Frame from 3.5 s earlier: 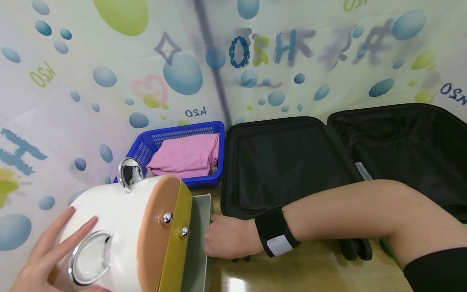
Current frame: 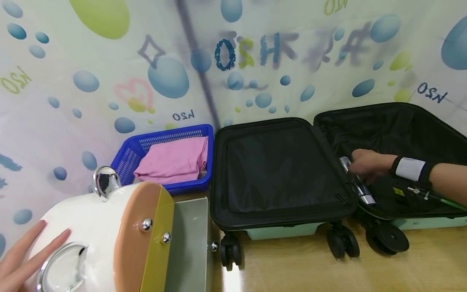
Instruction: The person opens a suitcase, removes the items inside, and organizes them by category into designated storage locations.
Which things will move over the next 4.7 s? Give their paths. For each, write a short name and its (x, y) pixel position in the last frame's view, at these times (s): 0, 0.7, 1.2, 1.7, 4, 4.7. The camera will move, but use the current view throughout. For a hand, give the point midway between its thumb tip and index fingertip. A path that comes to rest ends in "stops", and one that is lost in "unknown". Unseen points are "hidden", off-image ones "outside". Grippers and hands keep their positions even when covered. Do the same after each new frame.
clear bottle with white cap: (357, 182) (295, 134) (193, 234) (190, 255) (187, 251) (187, 251)
right hand: (358, 172) (299, 137) (194, 241) (190, 264) unknown

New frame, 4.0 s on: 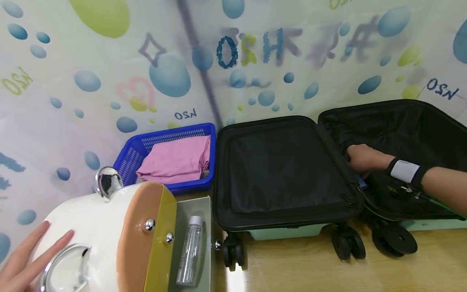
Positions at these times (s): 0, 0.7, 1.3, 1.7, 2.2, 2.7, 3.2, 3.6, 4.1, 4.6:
clear bottle with white cap: (190, 251) (190, 251) (187, 258) (184, 264) (181, 252) (186, 251) stops
blue and green tube: hidden (248, 153) (185, 280) (201, 266) stops

